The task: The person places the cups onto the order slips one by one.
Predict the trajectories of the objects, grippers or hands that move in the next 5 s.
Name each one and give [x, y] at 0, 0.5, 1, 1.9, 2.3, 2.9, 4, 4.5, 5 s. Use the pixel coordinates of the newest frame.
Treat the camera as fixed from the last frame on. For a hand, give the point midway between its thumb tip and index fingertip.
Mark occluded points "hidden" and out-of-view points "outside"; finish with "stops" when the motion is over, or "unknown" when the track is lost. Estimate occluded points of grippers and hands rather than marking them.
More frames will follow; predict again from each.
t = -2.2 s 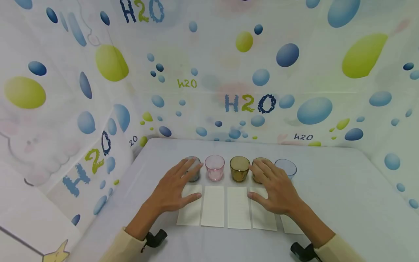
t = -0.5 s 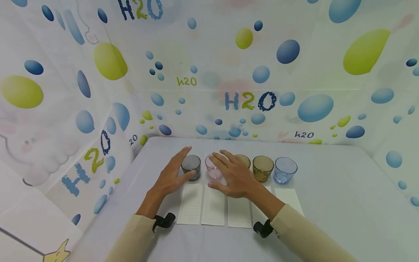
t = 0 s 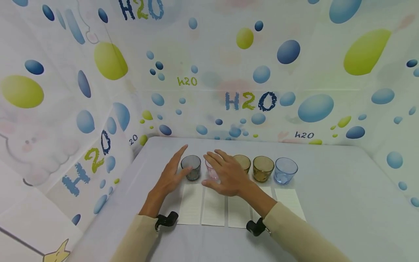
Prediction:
left hand: [184, 156] [183, 155] [181, 155] [175, 153] [174, 153] [172, 150] stops
right hand: [199, 169] [196, 169] [191, 169] [184, 166] [185, 164] [184, 162] [183, 162] stops

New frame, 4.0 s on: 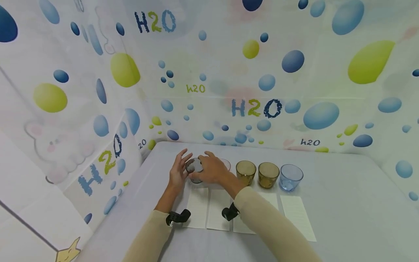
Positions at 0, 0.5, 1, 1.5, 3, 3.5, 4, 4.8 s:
gray glass cup: [195, 170] [196, 170] [198, 166] [198, 166] [198, 186] [195, 193] stops
left hand: [178, 152] [177, 154] [177, 155] [178, 158] [180, 170] [180, 173] stops
right hand: [189, 165] [189, 164] [191, 162] [191, 162] [190, 183] [188, 190] [189, 193] [189, 193]

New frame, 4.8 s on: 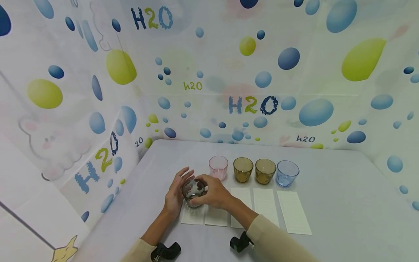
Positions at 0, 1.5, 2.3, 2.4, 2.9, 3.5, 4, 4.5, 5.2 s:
left hand: [179, 172] [189, 177] [196, 186] stops
right hand: [187, 191] [201, 177] [212, 168] [213, 167] [214, 165] [212, 162] stops

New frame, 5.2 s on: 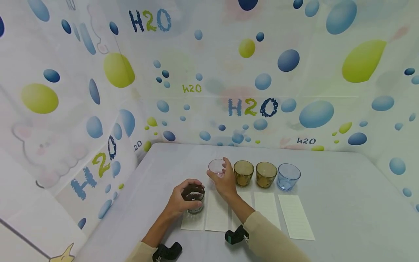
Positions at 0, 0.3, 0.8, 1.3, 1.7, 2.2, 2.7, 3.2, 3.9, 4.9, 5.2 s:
pink glass cup: [218, 170] [218, 170] [218, 170] [218, 171] [217, 174] [221, 178] [225, 184] [224, 187] [222, 192] [219, 197] [218, 197]
right hand: [211, 164] [211, 164] [210, 164] [210, 165] [210, 168] [213, 172] [217, 177] [217, 181] [212, 187] [210, 192] [209, 192]

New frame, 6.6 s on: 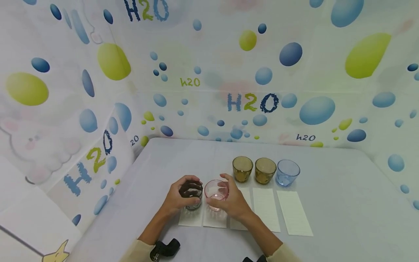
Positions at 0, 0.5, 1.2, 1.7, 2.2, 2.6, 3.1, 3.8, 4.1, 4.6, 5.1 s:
right hand: [208, 186] [214, 182] [221, 168] [226, 163] [229, 159] [231, 157] [229, 156] [230, 154] [231, 153] [230, 155] [229, 158]

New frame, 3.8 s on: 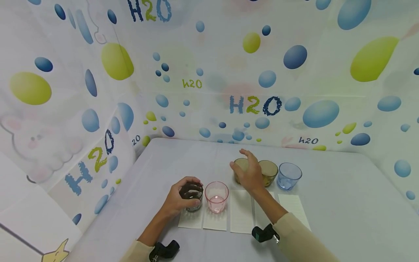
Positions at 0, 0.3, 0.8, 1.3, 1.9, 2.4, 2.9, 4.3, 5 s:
amber glass cup: [242, 170] [242, 170] [242, 170] [240, 170] [241, 171] [241, 171] [240, 171] [243, 173] [244, 179]
right hand: [231, 156] [232, 155] [231, 156] [230, 160] [230, 161] [230, 162] [229, 162] [231, 166] [232, 171]

